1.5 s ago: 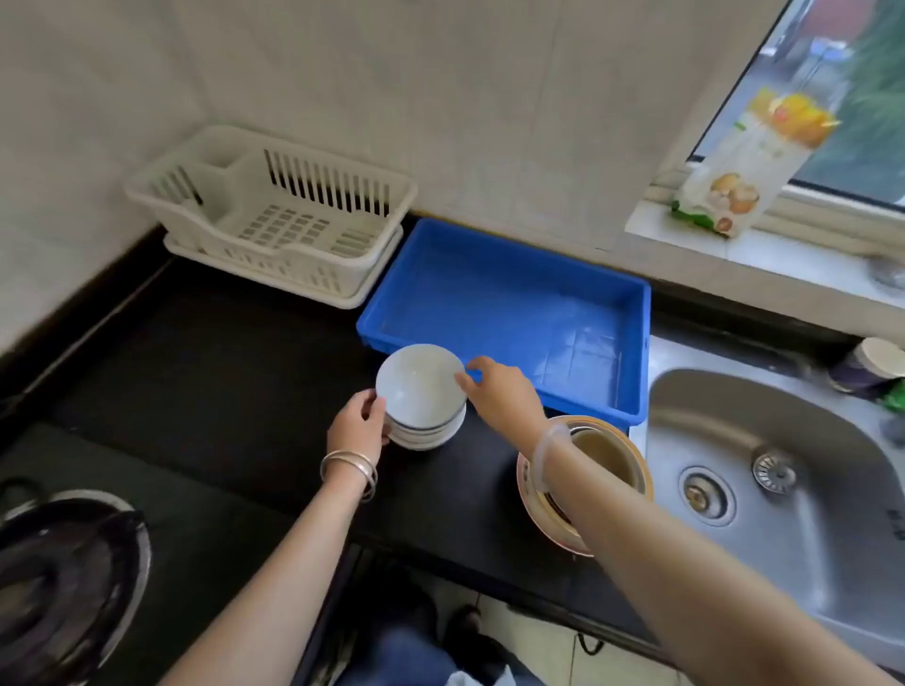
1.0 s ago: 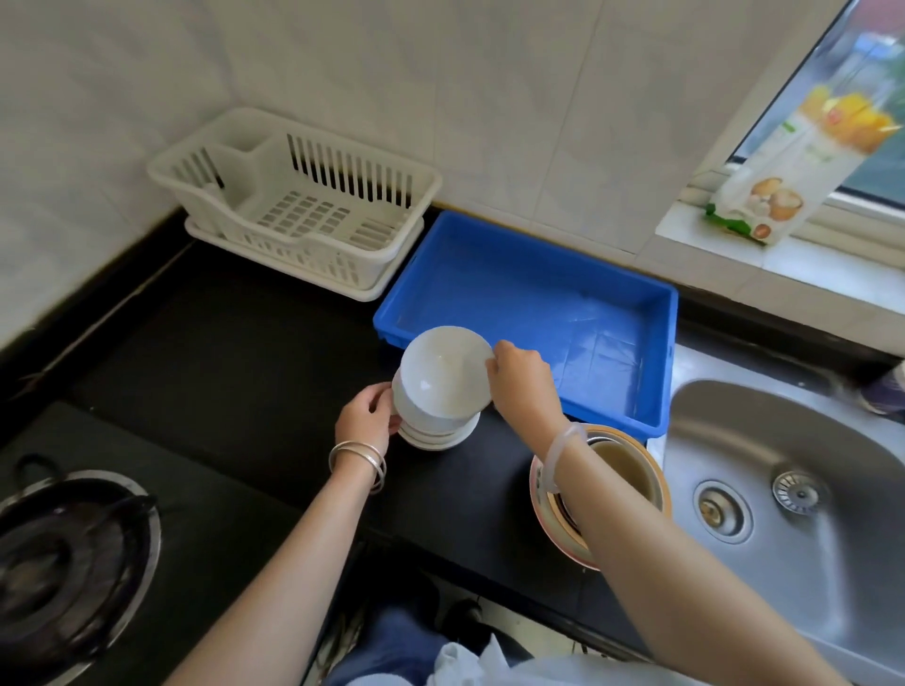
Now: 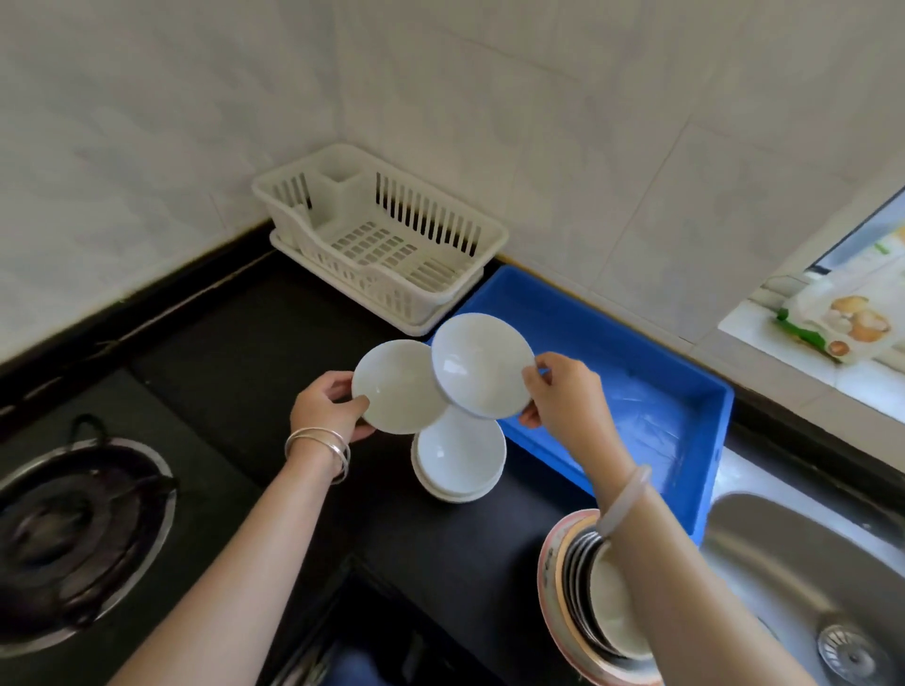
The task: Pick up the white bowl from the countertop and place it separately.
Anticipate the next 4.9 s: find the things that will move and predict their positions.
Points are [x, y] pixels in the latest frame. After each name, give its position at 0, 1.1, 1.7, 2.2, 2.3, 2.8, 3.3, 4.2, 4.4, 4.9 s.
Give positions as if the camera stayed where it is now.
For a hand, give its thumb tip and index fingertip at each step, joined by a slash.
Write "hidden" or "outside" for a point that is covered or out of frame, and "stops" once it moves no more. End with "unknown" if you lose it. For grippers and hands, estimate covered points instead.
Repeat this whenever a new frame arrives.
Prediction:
small white bowl: [484, 365] [270, 282] [266, 283] [254, 273] [251, 270] stops
white bowl: [397, 386] [190, 308] [194, 311] [189, 306] stops
small white bowl: [461, 451] [461, 451] [461, 451] [461, 451] [461, 451] [461, 451] [461, 451] [462, 445] [476, 439] [506, 435]
left hand: [367, 399]/[364, 376] [174, 331]/[156, 322] [181, 334]/[162, 327] [185, 328]/[186, 335] [184, 324]/[185, 332] [182, 322]/[182, 328] [247, 346]/[244, 341] [420, 438]/[418, 425] [408, 427]/[416, 427] [420, 434]/[420, 424]
right hand: [539, 372]/[529, 386] [298, 289]/[302, 288] [292, 285]/[298, 288] [281, 281]/[286, 279] [277, 278]/[281, 277] [270, 271]/[278, 273] [305, 276]/[298, 281] [503, 425]/[506, 424] [519, 421]/[521, 425] [548, 426]/[547, 430]

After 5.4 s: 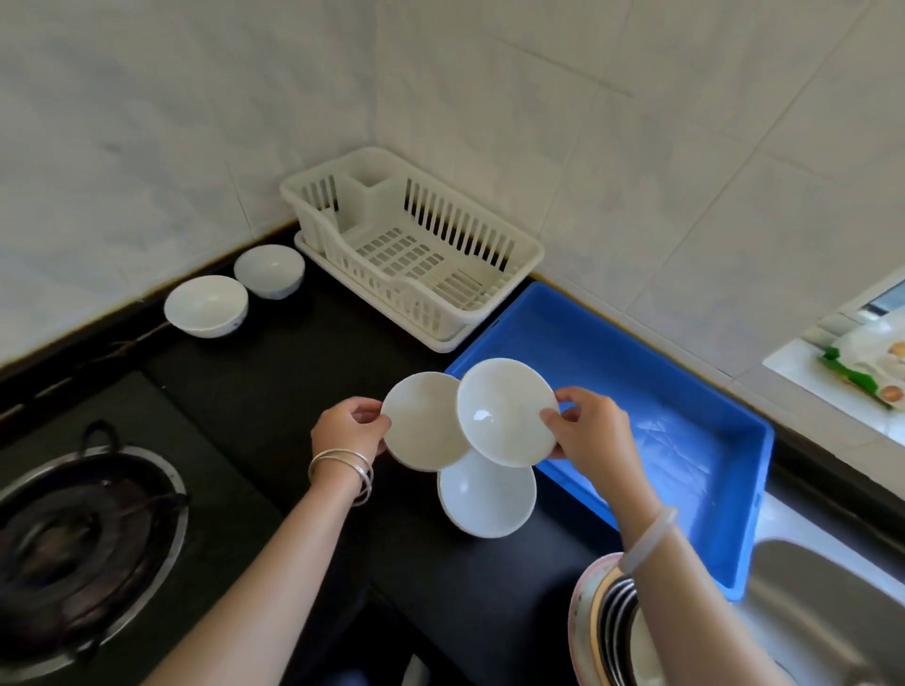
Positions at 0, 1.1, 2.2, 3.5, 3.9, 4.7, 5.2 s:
small white bowl: [508, 412] [329, 327] [312, 306] stops
white bowl: [423, 420] [257, 360] [252, 352] stops
white bowl: [486, 494] [486, 494] [486, 494] [486, 494] [485, 484] [490, 417] [381, 358]
larger white bowl: hidden hidden hidden hidden [467, 531] [411, 457] [297, 416]
left hand: [384, 416]/[385, 404] [221, 377]/[214, 371] [234, 374]/[228, 376] [423, 460]/[424, 442] [442, 486]/[440, 466] [372, 467]/[367, 448] [262, 444]/[257, 432]
right hand: [550, 411]/[542, 401] [362, 334]/[364, 326] [334, 319]/[341, 321] [513, 456]/[509, 443] [529, 469]/[538, 472] [531, 415]/[525, 409] [413, 369]/[416, 363]

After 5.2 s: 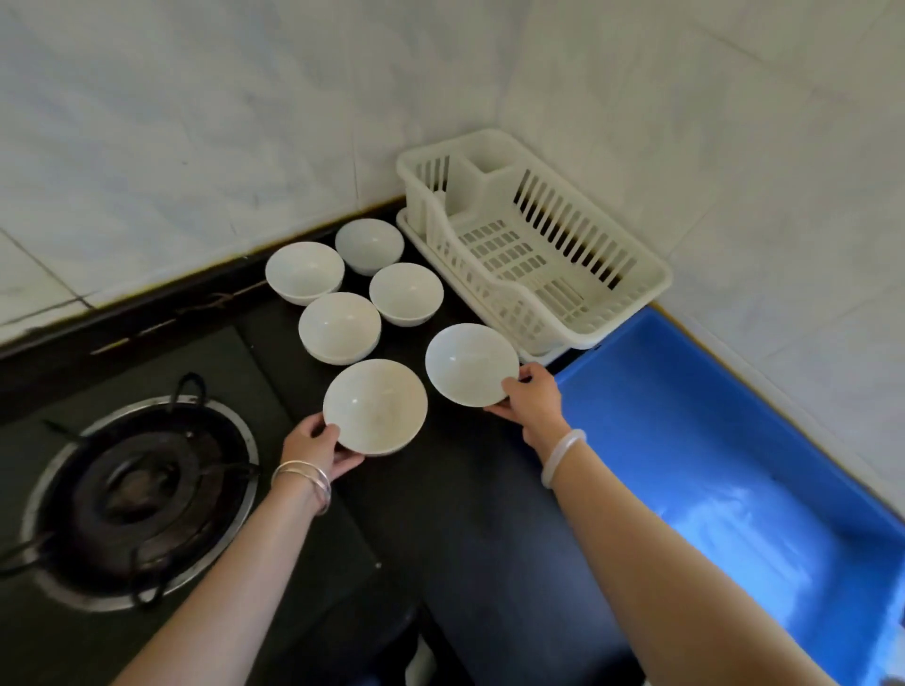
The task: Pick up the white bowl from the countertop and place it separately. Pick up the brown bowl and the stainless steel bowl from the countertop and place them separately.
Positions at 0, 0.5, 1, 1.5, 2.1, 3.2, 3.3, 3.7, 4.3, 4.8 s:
white bowl: [472, 365] [454, 359] [448, 350] stops
brown bowl: outside outside outside outside outside outside outside outside outside [542, 474]
brown bowl: hidden hidden hidden hidden hidden outside outside outside [661, 631] [444, 491]
left hand: [338, 429]/[333, 413] [338, 416]/[331, 400] [340, 413]/[337, 409] [348, 422]/[338, 410] [610, 605]/[614, 591] outside outside outside [606, 589]/[617, 588] [403, 494]/[399, 489]
right hand: [503, 383]/[508, 378] [480, 377]/[485, 373] [474, 368]/[479, 365] [483, 372]/[483, 368] [702, 586]/[688, 587] outside outside outside outside [562, 469]/[567, 470]

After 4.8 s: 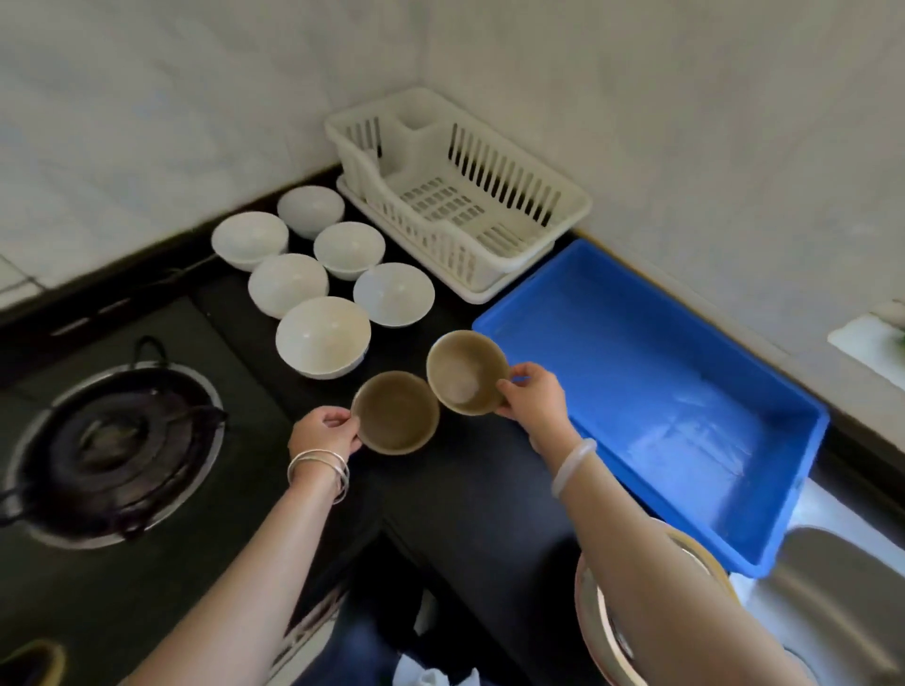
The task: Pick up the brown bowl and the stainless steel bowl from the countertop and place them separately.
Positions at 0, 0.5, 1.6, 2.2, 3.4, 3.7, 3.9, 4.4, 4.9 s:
brown bowl: [468, 372] [432, 356] stops
brown bowl: [394, 412] [370, 405] stops
stainless steel bowl: [684, 623] [684, 623] [684, 623] [684, 623] [741, 651] [761, 652] [762, 632] [605, 501] [500, 423]
stainless steel bowl: hidden hidden hidden hidden [651, 620] [653, 607] [648, 575] [512, 500] [429, 476]
left hand: [357, 418]/[354, 415] [333, 414]/[329, 409] [339, 413]/[333, 398] [617, 544]/[617, 529] [643, 570]/[646, 564] [631, 565]/[637, 561] [614, 542]/[621, 535] [466, 491]/[466, 484] [385, 481]/[383, 475]
right hand: [499, 379]/[501, 376] [462, 366]/[465, 357] [505, 377]/[493, 377] [728, 600]/[717, 601] [780, 659]/[773, 660] [795, 658]/[786, 656] [792, 636]/[794, 642] [647, 504]/[646, 509] [539, 434]/[533, 438]

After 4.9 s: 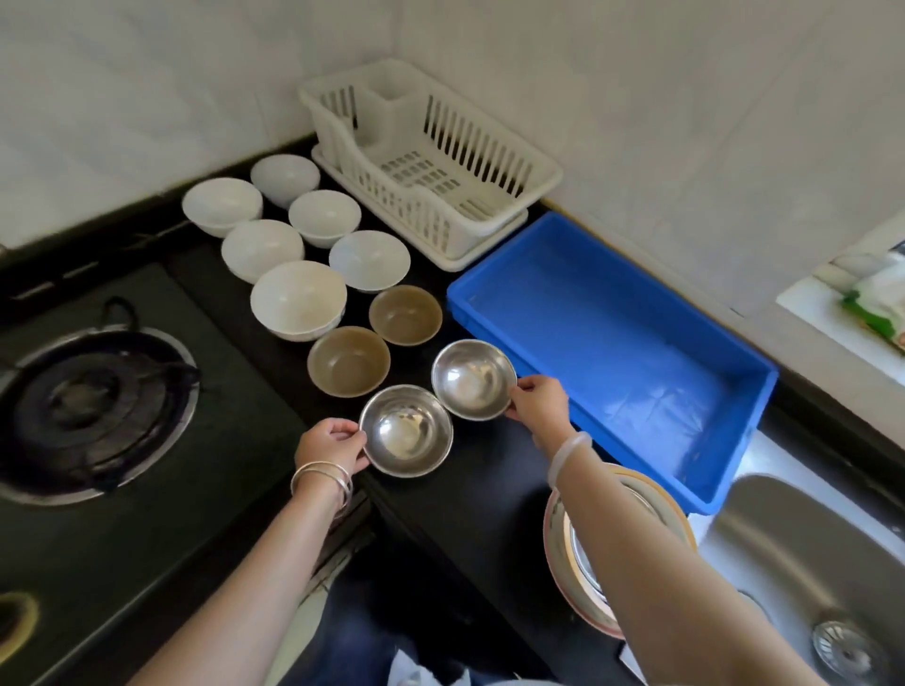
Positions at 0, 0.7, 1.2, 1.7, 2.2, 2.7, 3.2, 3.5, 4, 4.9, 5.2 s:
stainless steel bowl: [474, 379] [454, 367] stops
stainless steel bowl: [612, 548] [612, 548] [612, 548] [612, 548] [612, 548] [634, 545] [664, 547] [685, 550] [708, 550] [581, 416] [533, 413]
larger stainless steel bowl: hidden hidden hidden hidden hidden hidden [615, 562] [615, 562] [626, 550] [515, 480] [485, 495]
left hand: [362, 435]/[360, 429] [358, 431]/[353, 425] [352, 426]/[348, 410] [478, 437]/[479, 424] [582, 509]/[585, 488] [579, 510]/[583, 498] [582, 511]/[582, 489] [590, 503]/[596, 486] [603, 485]/[605, 483] [465, 456]/[465, 448] [438, 472]/[438, 469]
right hand: [512, 392]/[506, 394] [490, 375]/[492, 372] [496, 375]/[490, 376] [614, 458]/[608, 449] [649, 540]/[674, 530] [684, 546]/[685, 529] [715, 561]/[705, 563] [734, 566]/[722, 567] [752, 567]/[748, 569] [619, 421]/[615, 429] [574, 419]/[567, 422]

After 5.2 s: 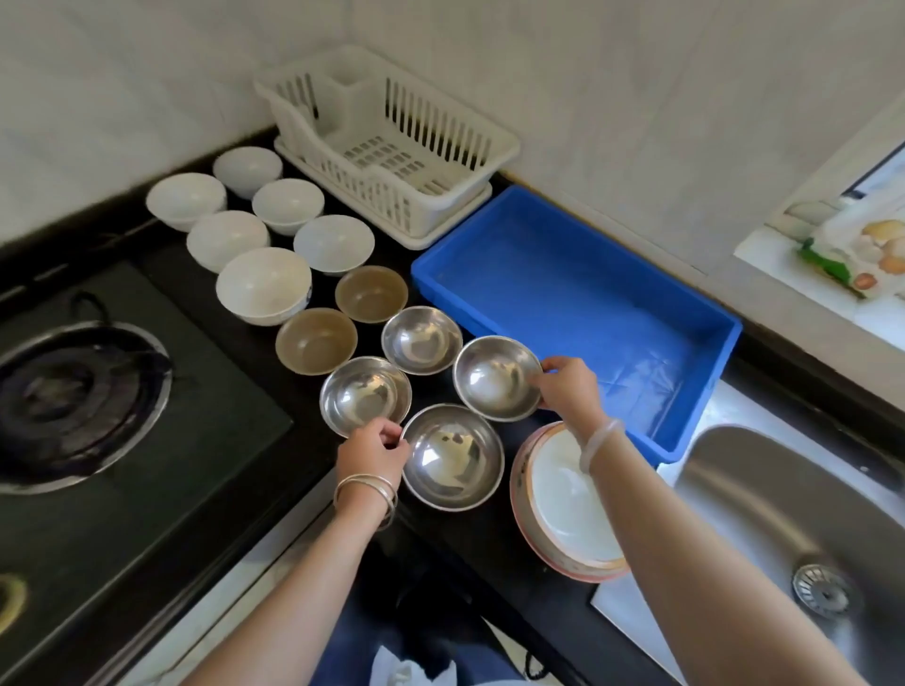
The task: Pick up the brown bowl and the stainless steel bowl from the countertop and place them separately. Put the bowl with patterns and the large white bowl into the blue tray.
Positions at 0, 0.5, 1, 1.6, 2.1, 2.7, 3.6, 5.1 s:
larger stainless steel bowl: [451, 457] [439, 462] [437, 463] [438, 460] [429, 455] stops
large white bowl with orange rim: [587, 495] [587, 495] [587, 495] [587, 495] [585, 492] [577, 494] [709, 628] [721, 670]
left hand: [403, 438]/[404, 435] [392, 444]/[391, 443] [388, 439]/[392, 445] [398, 429]/[400, 428] [536, 464]/[536, 447] [533, 454]/[546, 441] [663, 546]/[681, 534] [565, 463]/[576, 432]
right hand: [537, 380]/[531, 385] [527, 395]/[530, 398] [536, 393]/[528, 398] [587, 390]/[573, 401] [655, 480]/[641, 477] [652, 510]/[631, 512] outside [661, 510]/[661, 502]

